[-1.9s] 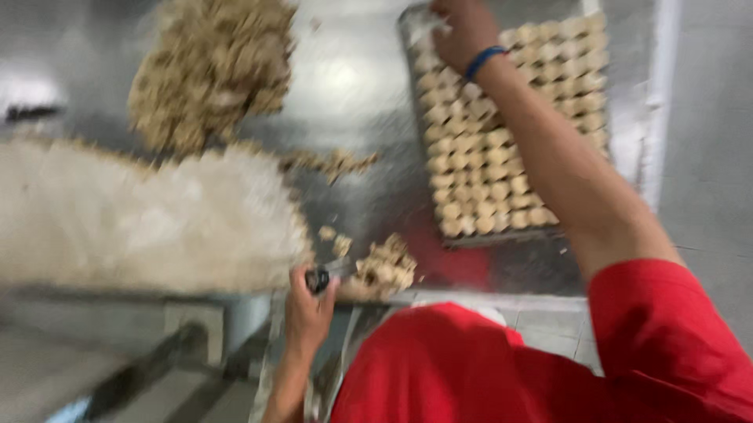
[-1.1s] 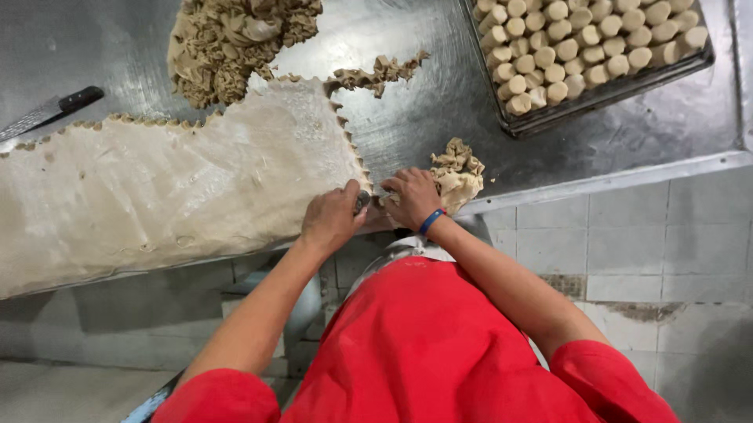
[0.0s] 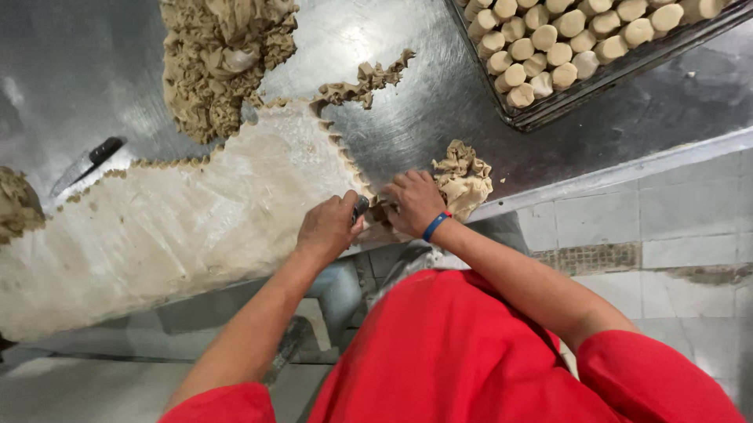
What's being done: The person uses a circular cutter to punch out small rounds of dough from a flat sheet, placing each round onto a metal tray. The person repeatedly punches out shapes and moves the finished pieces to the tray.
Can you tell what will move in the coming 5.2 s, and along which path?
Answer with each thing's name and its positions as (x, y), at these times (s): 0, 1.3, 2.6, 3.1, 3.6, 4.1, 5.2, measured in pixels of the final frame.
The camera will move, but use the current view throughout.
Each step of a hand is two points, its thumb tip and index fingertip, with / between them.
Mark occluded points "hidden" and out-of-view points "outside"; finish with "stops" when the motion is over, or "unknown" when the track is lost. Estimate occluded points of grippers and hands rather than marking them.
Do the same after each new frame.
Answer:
metal tube dough cutter with black top: (359, 207) (365, 200) (403, 121) (399, 34) (359, 100) (323, 158) (359, 198)
single dough round: hidden hidden (431, 45) (416, 29) outside hidden hidden
left hand: (366, 218)/(356, 201) (366, 205)/(362, 187) (417, 111)/(407, 113) (418, 18)/(403, 19) outside (338, 150)/(313, 128) (359, 210)/(348, 194)
right hand: (389, 207)/(385, 192) (400, 213)/(389, 193) outside outside outside (396, 130)/(388, 119) (404, 208)/(404, 183)

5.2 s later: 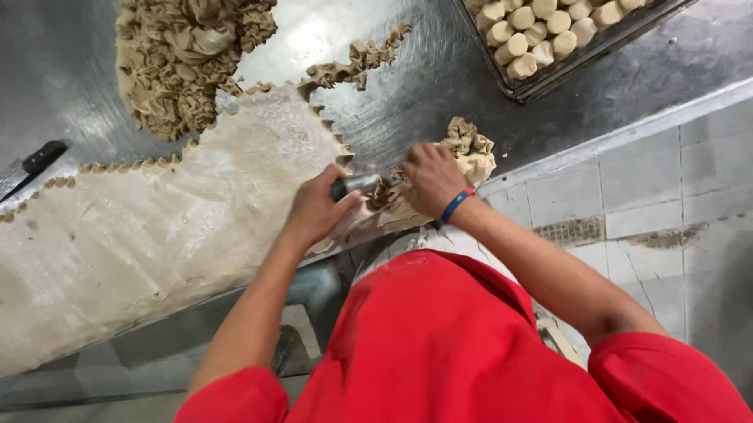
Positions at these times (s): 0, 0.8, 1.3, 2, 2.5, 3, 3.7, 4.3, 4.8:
metal tube dough cutter with black top: (354, 187) (355, 204) (362, 184) (346, 98) (375, 146) (323, 188) (352, 190) (335, 182) (351, 183)
left hand: (355, 200)/(341, 184) (361, 217)/(355, 197) (365, 180)/(359, 169) (365, 90)/(337, 68) (380, 138)/(354, 130) (334, 194)/(304, 186) (353, 203)/(344, 184) (341, 193)/(331, 174) (352, 187)/(344, 167)
right hand: (400, 194)/(398, 169) (373, 225)/(374, 213) (396, 179)/(374, 161) outside unknown

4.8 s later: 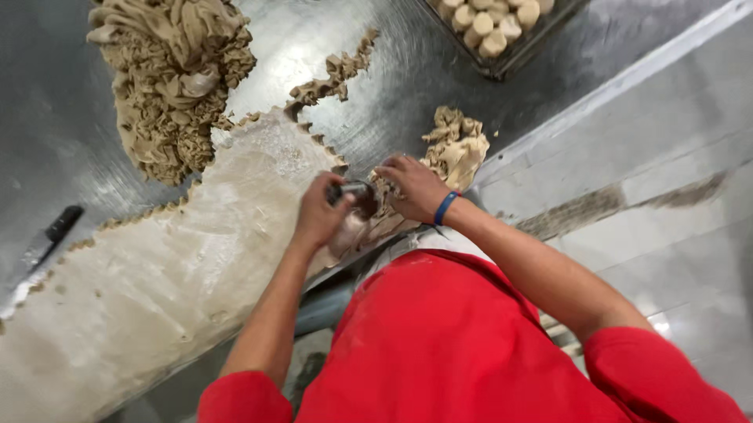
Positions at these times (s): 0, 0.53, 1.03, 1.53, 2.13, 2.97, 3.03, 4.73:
metal tube dough cutter with black top: (349, 193) (364, 36) (377, 119) (303, 170) (333, 181) (319, 166) (326, 166) (343, 36)
left hand: (352, 196)/(340, 178) (383, 37)/(350, 2) (386, 111)/(359, 106) (318, 182)/(294, 174) (336, 190)/(326, 173) (324, 182)/(310, 162) (326, 182)/(314, 163) (354, 45)/(322, 10)
right hand: (393, 194)/(382, 169) outside/(402, 12) unknown

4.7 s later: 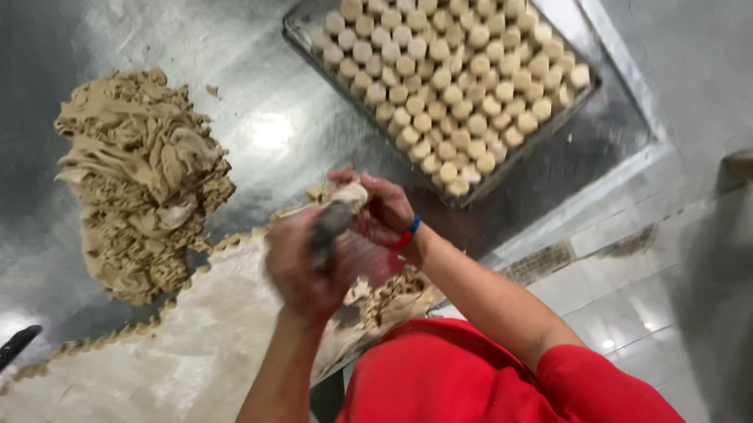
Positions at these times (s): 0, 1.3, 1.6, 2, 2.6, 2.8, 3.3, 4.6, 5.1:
metal tube dough cutter with black top: (331, 229) (271, 274) (289, 267) (268, 266) (269, 248) (278, 263) (265, 234) (328, 267) (335, 277)
left hand: (339, 232)/(312, 212) (283, 291)/(263, 275) (290, 282)/(278, 260) (275, 276)/(261, 263) (281, 262)/(277, 244) (277, 270)/(267, 255) (267, 246)/(250, 231) (339, 259)/(307, 245) (345, 273)/(316, 262)
right hand: (369, 177)/(336, 175) (336, 158)/(306, 141) (308, 270)/(299, 250) (321, 243)/(310, 225) (305, 251)/(292, 237) (313, 245)/(299, 231) (286, 258)/(271, 246) unknown

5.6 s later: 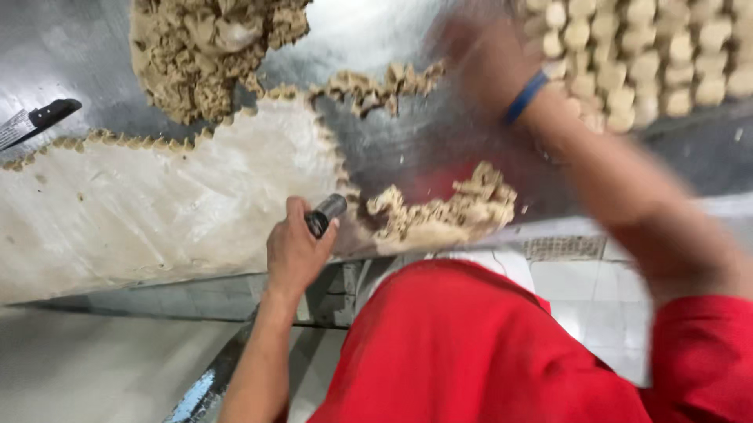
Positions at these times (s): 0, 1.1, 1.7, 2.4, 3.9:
metal tube dough cutter with black top: (325, 215) (356, 236) (343, 222) (341, 212) (544, 76)
left hand: (338, 224)/(310, 211) (350, 244)/(349, 232) (348, 230)/(336, 214) (342, 222)/(328, 208) (559, 103)/(529, 35)

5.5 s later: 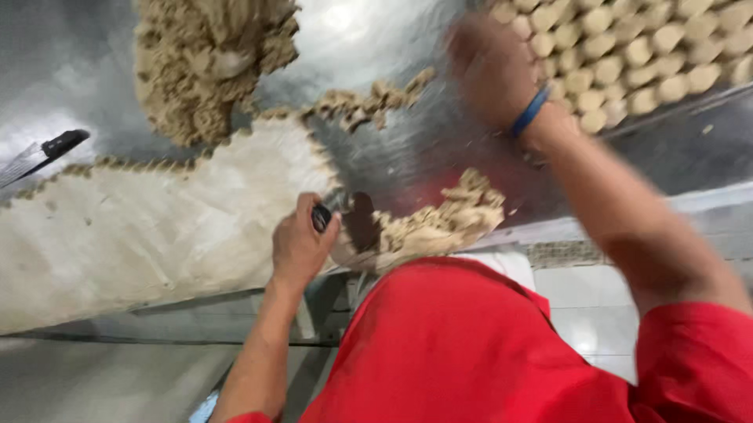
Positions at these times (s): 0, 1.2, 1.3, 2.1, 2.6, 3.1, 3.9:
metal tube dough cutter with black top: (326, 213) (320, 194) (325, 194) (321, 179) (340, 195) (372, 156) (399, 1)
left hand: (342, 217)/(320, 202) (324, 208)/(308, 190) (327, 206)/(315, 187) (328, 189)/(311, 171) (345, 200)/(338, 183) (394, 162)/(367, 134) outside

